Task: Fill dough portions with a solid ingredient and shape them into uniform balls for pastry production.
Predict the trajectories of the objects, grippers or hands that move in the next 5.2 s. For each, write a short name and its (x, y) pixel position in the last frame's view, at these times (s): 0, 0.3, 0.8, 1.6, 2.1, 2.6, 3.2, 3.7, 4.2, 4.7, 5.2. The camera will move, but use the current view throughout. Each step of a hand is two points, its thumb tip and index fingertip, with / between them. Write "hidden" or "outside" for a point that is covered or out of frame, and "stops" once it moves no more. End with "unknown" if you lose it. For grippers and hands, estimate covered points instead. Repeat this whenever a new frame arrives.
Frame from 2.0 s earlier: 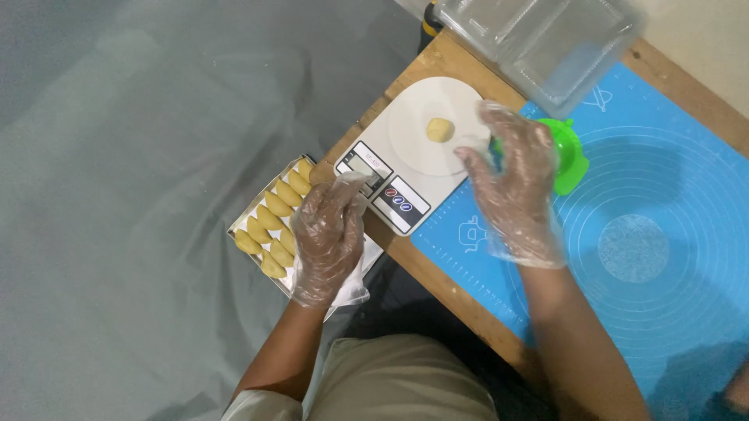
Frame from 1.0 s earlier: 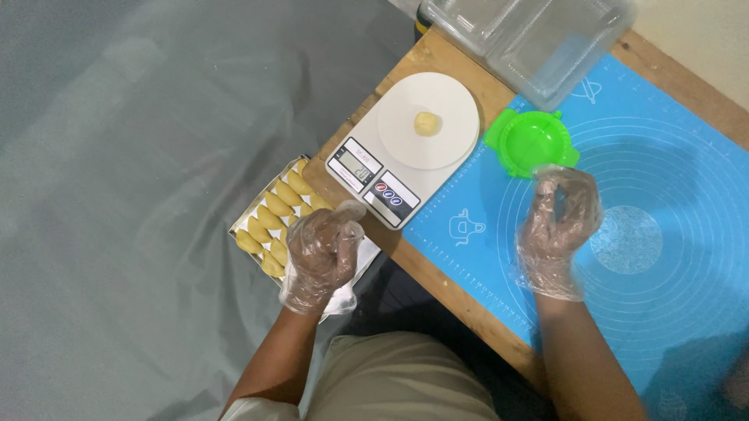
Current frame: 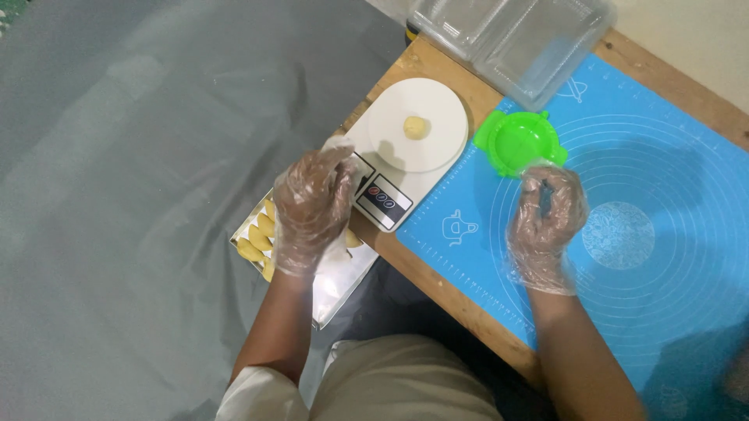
small yellow dough piece: (415, 127) (415, 127) (393, 145) (562, 201) (691, 243) (647, 232) (657, 233) (670, 237) (665, 235) (675, 237) (674, 234)
left hand: (344, 158)/(350, 148) (370, 130)/(370, 101) (403, 138)/(399, 122) (656, 184)/(644, 184) (704, 230)/(687, 230) (679, 227)/(669, 210) (665, 227)/(649, 226) (701, 236)/(683, 229) (674, 237)/(661, 229) (710, 235)/(688, 229) (700, 248)/(696, 233)
right hand: (537, 178)/(531, 175) (538, 178)/(531, 175) (513, 183)/(512, 185) (641, 194)/(655, 185) (679, 239)/(701, 233) (630, 229)/(652, 230) (660, 233)/(674, 219) (666, 242)/(676, 234) (656, 242)/(682, 233) (667, 242)/(689, 226) (668, 236)/(678, 230)

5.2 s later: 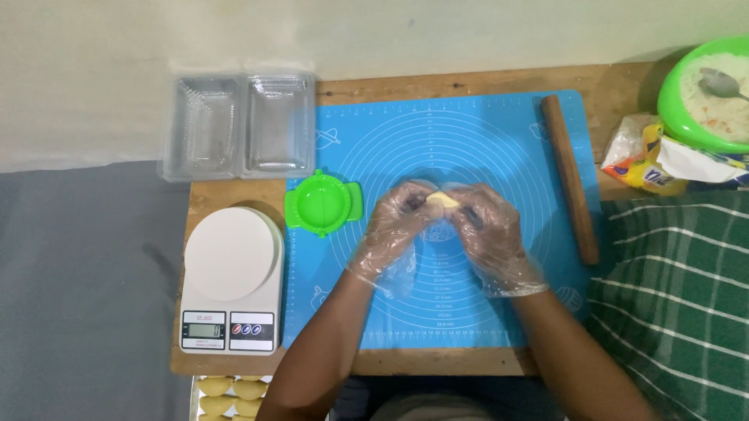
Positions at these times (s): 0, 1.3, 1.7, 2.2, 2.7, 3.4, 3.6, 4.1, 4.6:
small yellow dough piece: (442, 201) (446, 210) (441, 209) (448, 215) (442, 214) (442, 208) stops
right hand: (442, 204)/(445, 195) (442, 212)/(445, 204) stops

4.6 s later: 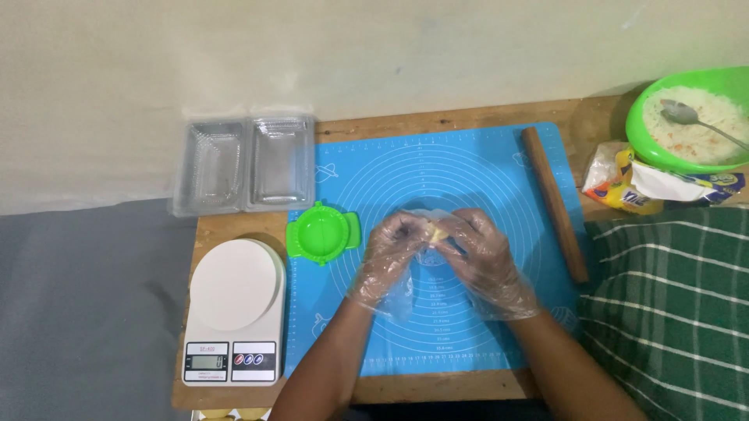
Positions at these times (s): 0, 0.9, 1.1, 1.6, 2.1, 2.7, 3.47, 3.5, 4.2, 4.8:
small yellow dough piece: (437, 234) (424, 225) (432, 233) (433, 240) (437, 238) (437, 230) (432, 233) (434, 233) (436, 230) (430, 234)

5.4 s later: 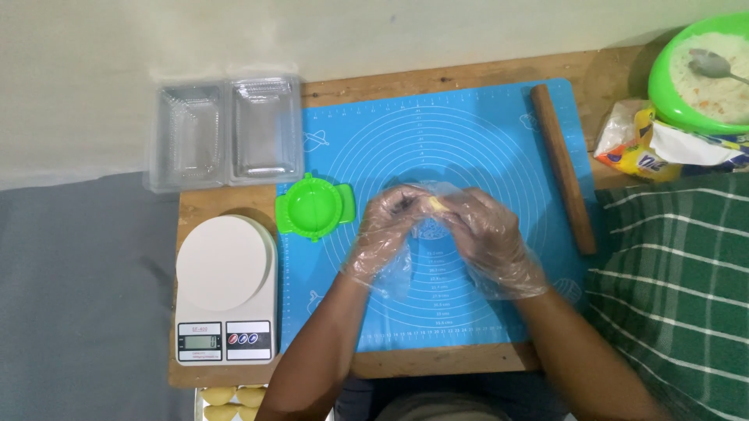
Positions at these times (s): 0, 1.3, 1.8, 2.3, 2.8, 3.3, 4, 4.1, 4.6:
left hand: (442, 202)/(441, 194) (436, 201)/(434, 185) (434, 192)/(428, 185) (441, 202)/(434, 193) (443, 201)/(442, 187) (425, 189)/(431, 187) (494, 257)/(475, 262) (488, 264)/(475, 268) (511, 283)/(491, 270)
right hand: (437, 210)/(435, 198) (435, 214)/(448, 194) (426, 222)/(435, 193) (427, 220)/(436, 192) (436, 205)/(442, 197) (438, 203)/(437, 165) (456, 172)/(484, 129) (454, 174)/(481, 131) (475, 182)/(503, 112)

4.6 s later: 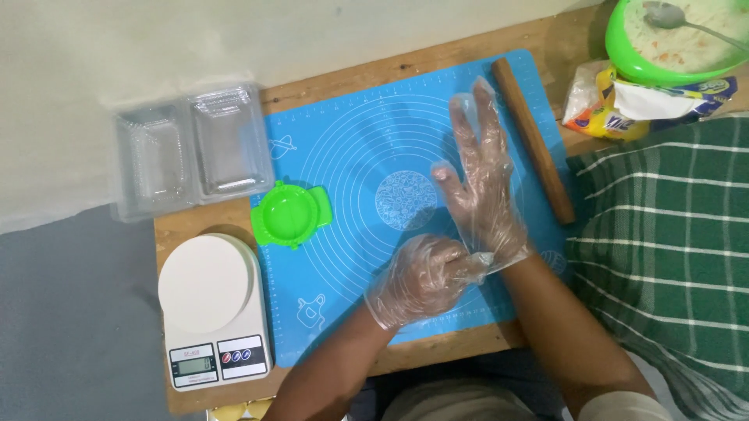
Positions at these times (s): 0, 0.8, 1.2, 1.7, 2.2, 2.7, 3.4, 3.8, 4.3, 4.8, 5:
small yellow dough piece: hidden hidden hidden (385, 193) (406, 187) (408, 189) (414, 185) (410, 188) stops
left hand: (487, 266)/(467, 255) (496, 263)/(463, 232) (474, 258)/(468, 266) (392, 192)/(385, 173) (402, 191)/(412, 185) (406, 192)/(404, 171) stops
right hand: (436, 170)/(455, 94) (513, 142)/(492, 96) (507, 144)/(494, 90) (418, 185)/(437, 137) (405, 193)/(401, 178) (416, 188)/(403, 175) (415, 186)/(420, 168) (411, 191)/(409, 177) (415, 190)/(411, 175) (413, 195)/(411, 182) (407, 203)/(407, 177)

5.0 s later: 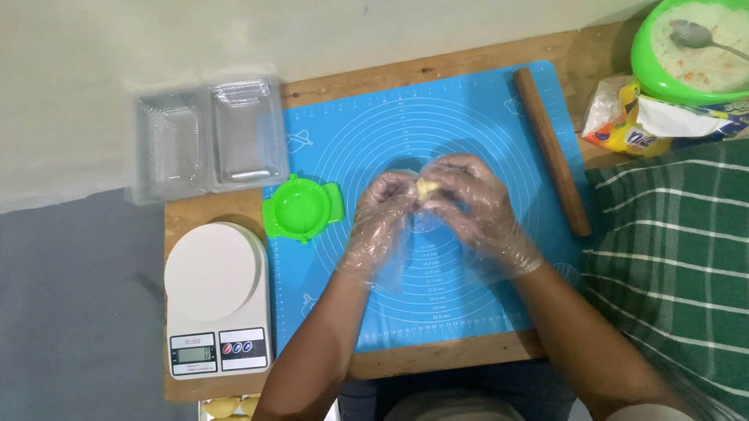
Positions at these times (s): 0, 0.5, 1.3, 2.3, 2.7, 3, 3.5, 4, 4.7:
right hand: (423, 201)/(425, 175) (421, 195)/(420, 168) (435, 191)/(429, 181) (435, 191)/(431, 180) (430, 196)/(428, 183) (423, 197)/(419, 173) (417, 201)/(424, 175) (417, 201)/(420, 185) (429, 194)/(428, 185)

